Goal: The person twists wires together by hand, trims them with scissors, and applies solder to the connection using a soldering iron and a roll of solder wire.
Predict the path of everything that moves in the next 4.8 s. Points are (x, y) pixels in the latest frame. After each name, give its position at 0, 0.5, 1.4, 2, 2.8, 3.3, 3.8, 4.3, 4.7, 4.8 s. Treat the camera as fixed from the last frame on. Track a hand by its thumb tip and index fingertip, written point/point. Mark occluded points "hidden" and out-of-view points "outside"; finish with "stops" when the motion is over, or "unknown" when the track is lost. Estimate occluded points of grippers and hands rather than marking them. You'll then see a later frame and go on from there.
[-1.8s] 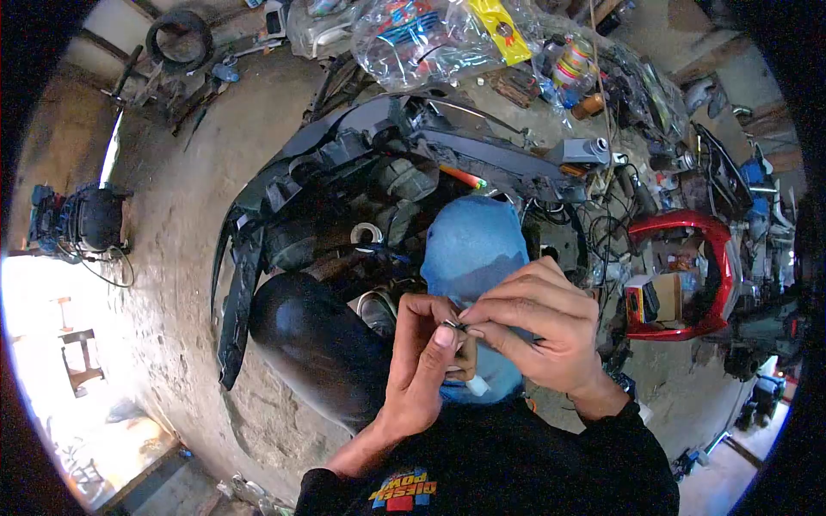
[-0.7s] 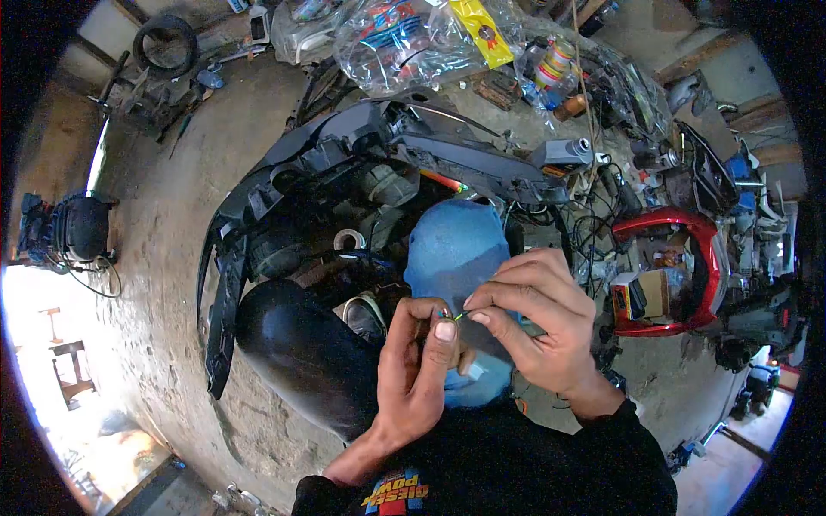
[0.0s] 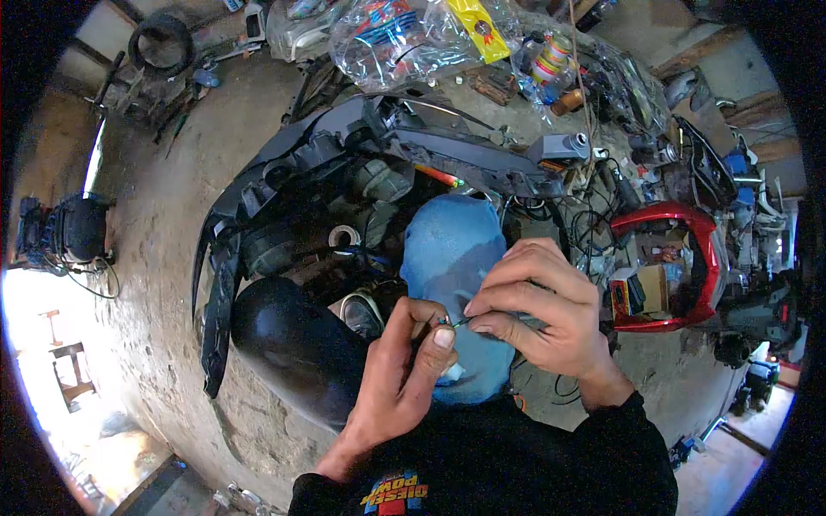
short wire lead with white connector: (447, 341) (437, 346) (428, 342) (437, 346) (448, 359) (433, 357) (438, 362) (420, 367) (428, 370) (428, 370)
left hand: (444, 333)/(439, 326) (439, 355)/(430, 336) (427, 345)/(422, 333) (437, 351)/(429, 339) (452, 357)/(450, 349) (418, 344)/(428, 345) (425, 347)/(436, 348) stops
right hand: (477, 331)/(482, 302) (459, 347)/(456, 325) (462, 339)/(463, 318) (468, 343)/(471, 321) (467, 349)/(468, 329) (453, 339)/(451, 319) (457, 341)/(453, 324) (454, 346)/(446, 328) stops

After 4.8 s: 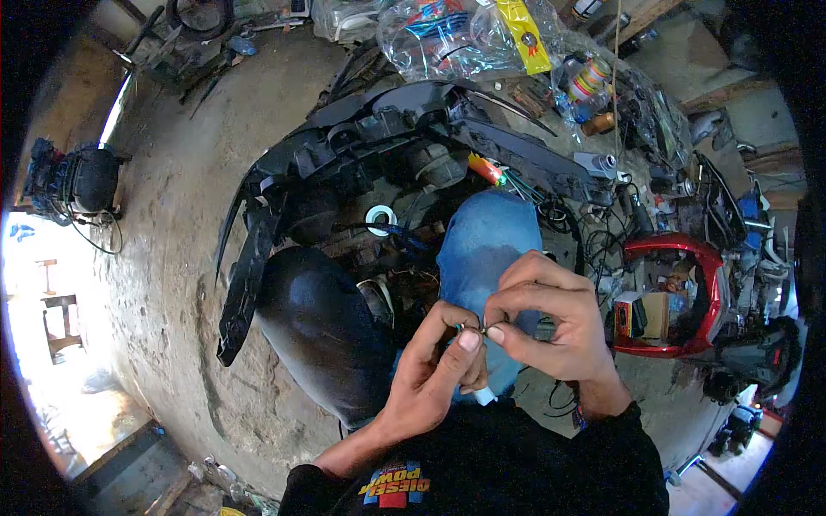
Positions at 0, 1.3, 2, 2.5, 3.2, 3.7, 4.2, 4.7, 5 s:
short wire lead with white connector: (472, 353) (420, 330) (419, 368) (424, 355) (429, 350) (492, 300) (455, 366) (383, 422) (385, 412)
black motorcycle headlight fairing: (376, 143) (361, 159) (362, 151) (376, 155) (370, 159) stops
black wire harness with red ends: (403, 236) (403, 236) (403, 236) (403, 236) (418, 295) (403, 255) (418, 306) (380, 317) (383, 311)
left hand: (471, 335)/(478, 337) (410, 288)/(416, 284) (388, 314)/(406, 309) (381, 312)/(397, 298) (395, 324)/(402, 315) (485, 287)/(482, 277) (420, 351)/(423, 346) (359, 416)/(365, 408) (352, 404)/(360, 391)
right hand: (496, 332)/(492, 311) (566, 195)/(572, 137) (557, 226)/(568, 176) (583, 254)/(635, 196) (478, 334)/(476, 319) (517, 285)/(522, 269) (473, 342)/(482, 325) (379, 368)/(372, 356) (394, 365)/(382, 351)

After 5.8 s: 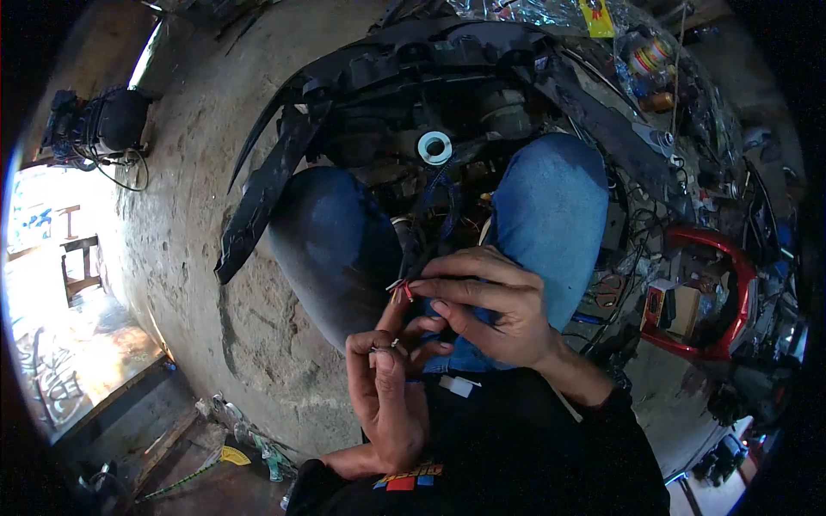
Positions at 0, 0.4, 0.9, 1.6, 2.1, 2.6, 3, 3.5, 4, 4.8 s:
short wire lead with white connector: (423, 374) (422, 372) (531, 381) (501, 364) (498, 364) (481, 350) (482, 337) (481, 341) (446, 353) (368, 359)
black wire harness with red ends: (421, 245) (453, 244) (478, 244) (478, 244) (474, 232) (471, 233) (475, 234) (484, 237) (457, 248) (416, 210)
blue-handled soldering iron: (583, 317) (583, 317) (575, 318) (618, 314) (633, 297) (657, 303) (661, 307) (654, 305) (654, 306) (484, 212)
left hand: (374, 352)/(392, 331) (383, 365)/(374, 329) (514, 360)/(511, 354) (482, 334)/(488, 328) (477, 338)/(484, 329) (449, 332)/(458, 323) (464, 307)/(473, 305) (486, 299)/(493, 295) (401, 307)/(417, 303) (306, 330)/(330, 319)
right hand: (441, 310)/(427, 288) (527, 333)/(524, 311) (586, 323)/(579, 327) (633, 313)/(622, 321) (651, 295)/(639, 305) (675, 305)/(663, 305) (679, 307)/(666, 300) (684, 299)/(669, 286) (690, 300)/(674, 281) (469, 283)/(483, 269)

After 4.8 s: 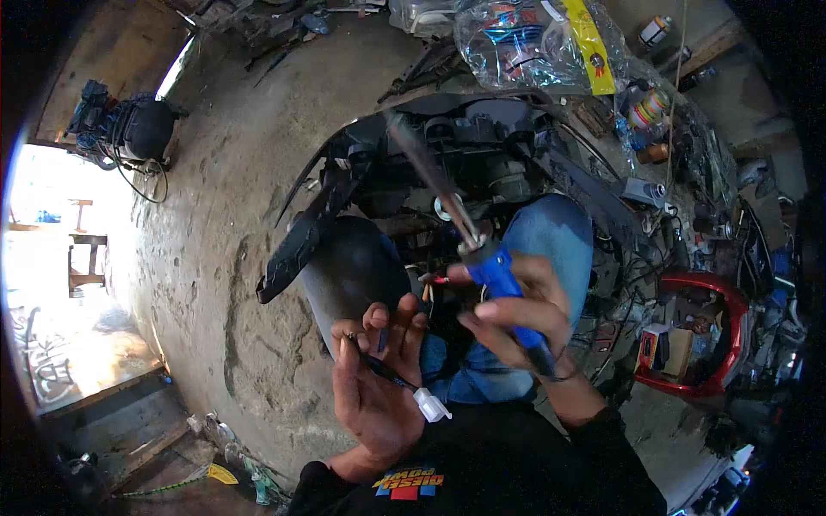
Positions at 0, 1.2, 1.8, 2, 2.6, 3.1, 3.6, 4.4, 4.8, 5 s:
short wire lead with white connector: (391, 374) (412, 378) (413, 371) (416, 368) (414, 363) (413, 360) (405, 362) (415, 356) stops
black wire harness with red ends: (436, 261) (401, 303) (401, 294) (401, 289) (397, 284) (392, 287) (383, 280) (397, 276) stops
blue-handled soldering iron: (488, 264) (429, 285) (438, 284) (434, 284) (504, 332) (524, 321) (525, 312) (526, 319) (510, 324) (502, 322)
left hand: (342, 347)/(363, 341) (383, 342)/(392, 342) (381, 328)/(389, 329) (379, 331)/(388, 331) (376, 324)/(384, 323) (373, 325)/(384, 326) (368, 325)/(379, 325) (375, 322)/(383, 320) stops
right hand: (474, 318)/(485, 306) (429, 341)/(409, 313) (431, 342)/(412, 313) (432, 338)/(414, 319) (510, 370)/(510, 343) (549, 347)/(550, 307) (550, 333)/(552, 300) (545, 342)/(546, 309) (532, 346)/(534, 307) (527, 347)/(528, 308)

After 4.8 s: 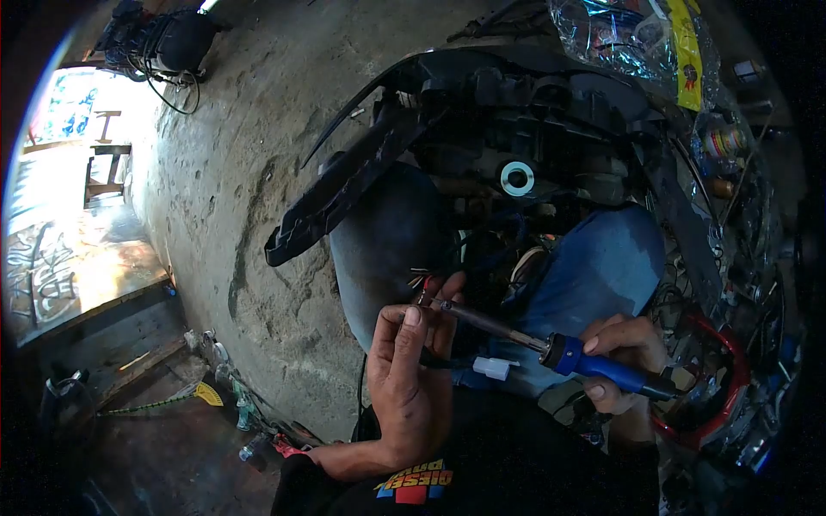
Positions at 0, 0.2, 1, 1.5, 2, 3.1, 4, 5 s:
right hand: (578, 386)/(594, 343) (574, 387)/(588, 342) (566, 383)/(578, 346) (569, 382)/(578, 347) (569, 381)/(581, 343) (570, 380)/(587, 338) stops

